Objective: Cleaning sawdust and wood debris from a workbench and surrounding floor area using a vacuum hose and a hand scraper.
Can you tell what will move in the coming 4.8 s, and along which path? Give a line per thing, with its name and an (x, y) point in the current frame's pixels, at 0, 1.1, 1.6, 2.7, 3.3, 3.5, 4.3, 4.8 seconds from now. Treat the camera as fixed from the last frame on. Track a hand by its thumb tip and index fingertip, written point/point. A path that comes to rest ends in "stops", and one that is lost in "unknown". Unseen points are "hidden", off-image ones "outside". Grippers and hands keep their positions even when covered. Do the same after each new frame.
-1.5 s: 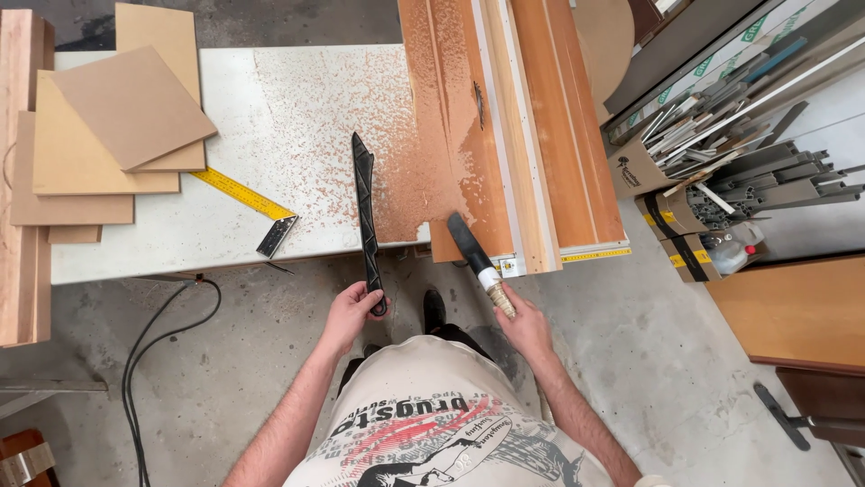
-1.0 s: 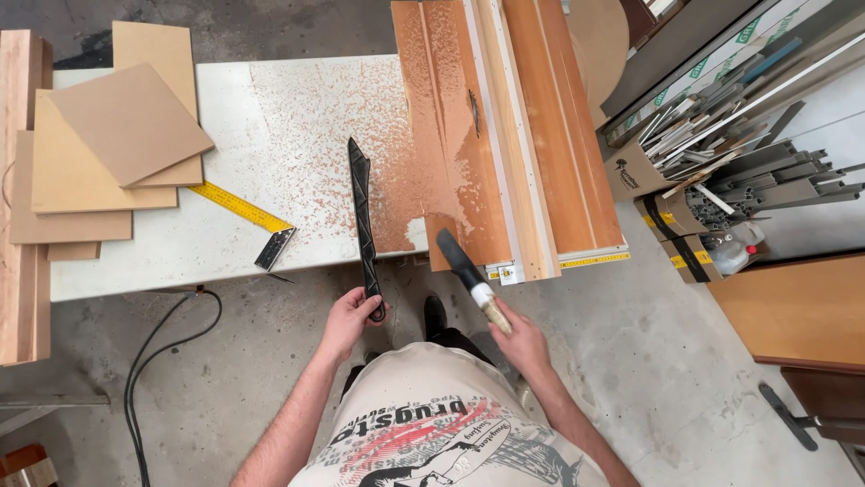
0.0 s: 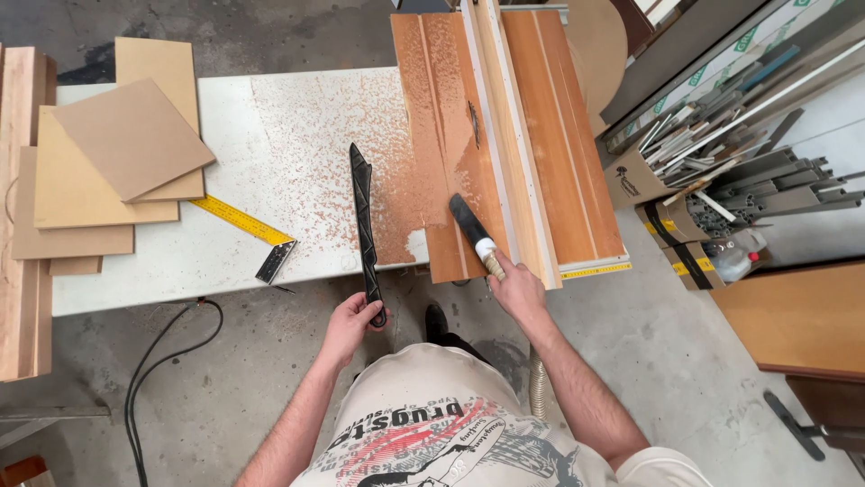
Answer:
black plastic push stick (scraper): (365, 230) (371, 208) (373, 198) (382, 225) (388, 235) (386, 225) (376, 174) (387, 171)
vacuum hose with black nozzle: (480, 239) (454, 95) (444, 28) (473, 220) (482, 218) (474, 177) (461, 32) (463, 84)
left hand: (380, 304)/(383, 301) (397, 278)/(397, 285) (409, 267)/(411, 274) (394, 302)/(397, 301) (391, 312)/(395, 311) (392, 301)/(395, 300) (395, 243)/(400, 248) (401, 240)/(399, 248)
right hand: (490, 278)/(496, 254) (469, 118)/(464, 110) (456, 52)/(452, 44) (503, 244)/(488, 232) (483, 256)/(495, 234) (473, 209)/(484, 190) (459, 56)/(468, 49) (460, 108)/(471, 102)

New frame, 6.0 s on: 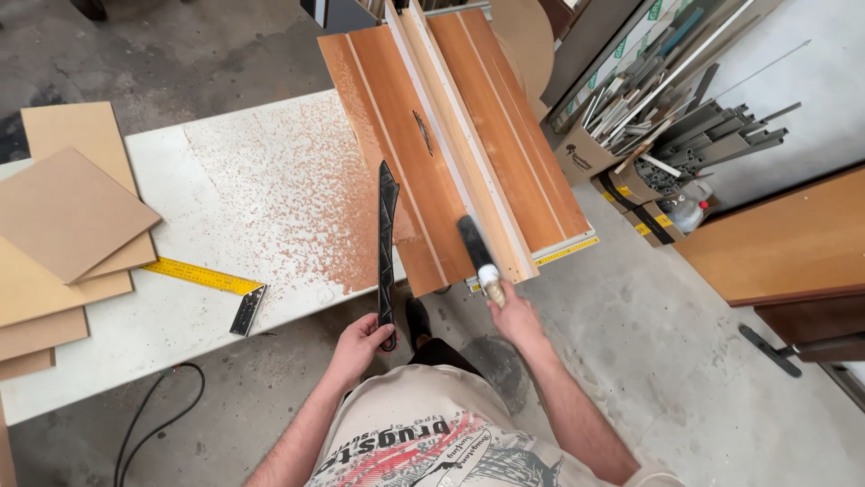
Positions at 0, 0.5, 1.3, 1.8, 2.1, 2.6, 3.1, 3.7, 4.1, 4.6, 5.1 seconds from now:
black plastic push stick (scraper): (387, 249) (358, 228) (345, 229) (334, 233) (333, 231) (328, 229) (325, 233) (326, 260) (329, 281) (323, 292) (320, 287)
vacuum hose with black nozzle: (484, 264) (446, 180) (438, 253) (417, 201) (400, 158) (365, 73) (372, 94) (406, 213) (430, 272) (431, 316) (404, 282)
left hand: (392, 327)/(395, 326) (377, 305)/(380, 306) (368, 301)/(372, 301) (362, 303)/(365, 303) (361, 299)/(365, 300) (364, 292)/(369, 295) (364, 295)/(367, 297) (360, 331)/(362, 329) (358, 353)/(361, 351) (351, 368)/(354, 364) (348, 360)/(351, 358)
right hand: (487, 302)/(498, 284) (465, 205)/(461, 188) (462, 291)/(462, 264) (433, 235)/(437, 213) (414, 189)/(418, 168) (377, 98)/(378, 85) (389, 118)/(386, 99) (430, 245)/(427, 218) (459, 306)/(457, 278) (460, 358)/(458, 326) (425, 320)/(427, 291)

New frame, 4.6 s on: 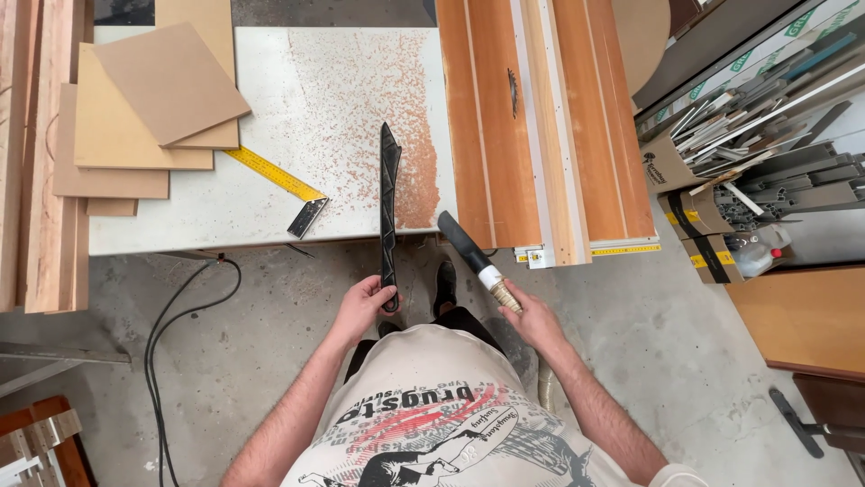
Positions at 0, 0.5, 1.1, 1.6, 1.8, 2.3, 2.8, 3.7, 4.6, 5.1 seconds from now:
black plastic push stick (scraper): (388, 212) (387, 207) (381, 177) (366, 167) (364, 170) (363, 179) (356, 209) (344, 197) (326, 176) (307, 203)
vacuum hose with black nozzle: (481, 265) (463, 226) (455, 124) (444, 46) (440, 58) (448, 147) (460, 237) (422, 151) (403, 89) (413, 211)
left hand: (396, 290)/(398, 288) (395, 281)/(397, 281) (397, 251)/(400, 251) (394, 238)/(397, 241) (393, 238)/(396, 243) (386, 256)/(389, 254) (372, 285)/(376, 282) (365, 268)/(368, 266) (353, 240)/(357, 239) (324, 274)/(328, 273)
right hand: (499, 312)/(504, 282) (474, 267)/(482, 242) (463, 160)/(471, 139) (455, 78)/(459, 61) (458, 88)/(455, 66) (468, 189)/(468, 162) (482, 278)/(482, 249) (431, 189)/(438, 165) (424, 119)/(422, 95) (436, 250)/(437, 221)

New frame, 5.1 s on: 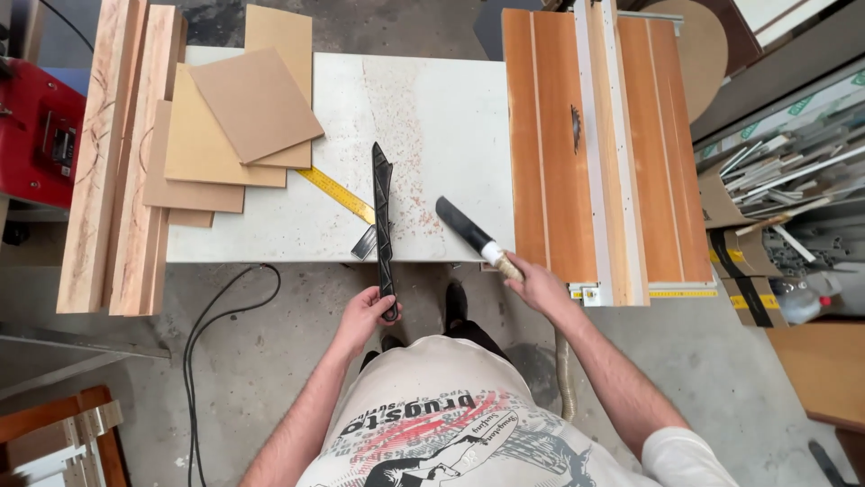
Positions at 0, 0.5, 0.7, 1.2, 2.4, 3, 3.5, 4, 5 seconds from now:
black plastic push stick (scraper): (383, 227) (368, 237) (362, 230) (361, 208) (367, 198) (372, 174) (327, 189) (299, 199) (315, 237)
vacuum hose with black nozzle: (482, 242) (449, 260) (443, 221) (446, 120) (445, 246) (431, 270) (412, 170) (400, 79) (403, 273)
yellow and black try square: (354, 204) (354, 204) (354, 204) (354, 204) (354, 204) (350, 203) (328, 216) stops
left hand: (394, 298)/(397, 296) (378, 308)/(381, 307) (375, 303)/(378, 301) (381, 281)/(382, 281) (368, 271)/(356, 269) (360, 253)/(344, 241) (313, 265)/(298, 253) (317, 263)/(310, 270) (309, 293)/(324, 298)
right hand: (505, 283)/(506, 253) (466, 304)/(471, 276) (454, 262)/(462, 237) (457, 151)/(464, 132) (469, 286)/(470, 257) (456, 310)/(455, 281) (429, 207)/(434, 184) (413, 113)/(417, 90) (435, 311)/(431, 281)

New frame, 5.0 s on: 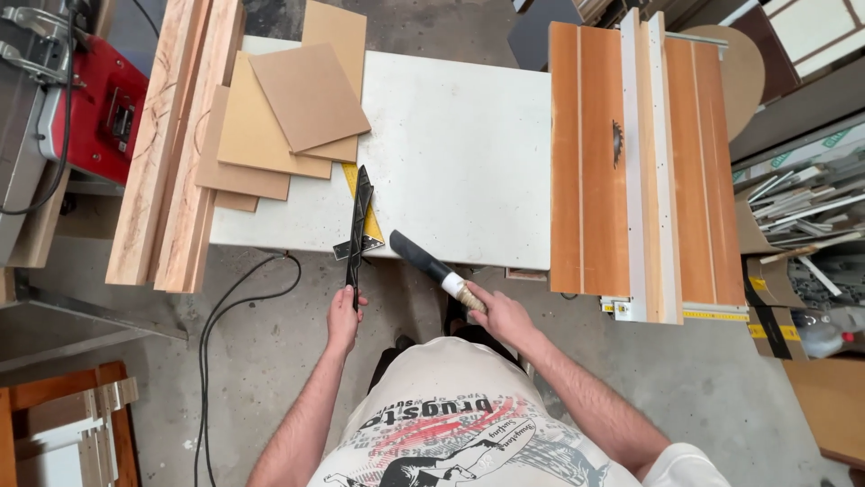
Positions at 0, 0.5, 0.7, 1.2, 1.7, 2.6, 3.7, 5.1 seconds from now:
black plastic push stick (scraper): (357, 233) (366, 230) (369, 225) (372, 211) (367, 205) (340, 201) (376, 218) (367, 197)
vacuum hose with black nozzle: (442, 275) (544, 258) (492, 246) (482, 117) (427, 149) (459, 270) (421, 89) (598, 239)
yellow and black try square: (369, 215) (369, 215) (369, 215) (369, 215) (369, 215) (357, 212) (348, 212) (348, 212)
left hand: (347, 287)/(360, 293) (353, 281)/(364, 288) (357, 275)/(368, 283) (364, 259)/(375, 266) (363, 260)/(376, 264) (344, 256)/(344, 255) (386, 270)/(384, 274) (438, 276)/(434, 278)
right hand: (471, 314)/(469, 285) (545, 304)/(558, 282) (510, 286)/(515, 261) (487, 153)/(495, 132) (456, 175)/(452, 153) (486, 310)/(485, 281) (439, 119)/(436, 98) (593, 276)/(610, 262)

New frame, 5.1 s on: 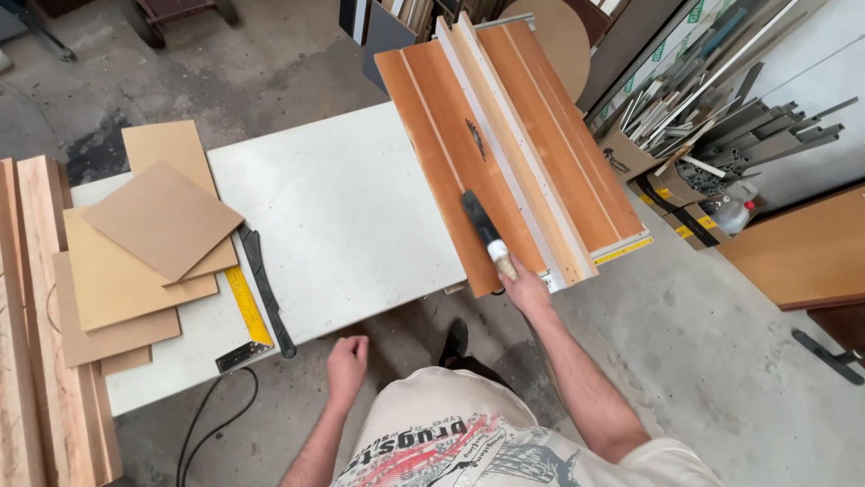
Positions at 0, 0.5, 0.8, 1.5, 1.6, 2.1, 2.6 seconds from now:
vacuum hose with black nozzle: (491, 239) (470, 164) (505, 211) (496, 359) (503, 374) outside outside
left hand: (365, 339)/(363, 341) (429, 312)/(420, 333) (435, 304)/(430, 322) (464, 409)/(452, 410) (479, 436)/(468, 431) outside outside
right hand: (500, 275)/(511, 254) (484, 194)/(488, 175) (514, 245)/(517, 225) (507, 406)/(516, 379) (510, 427)/(521, 400) outside outside

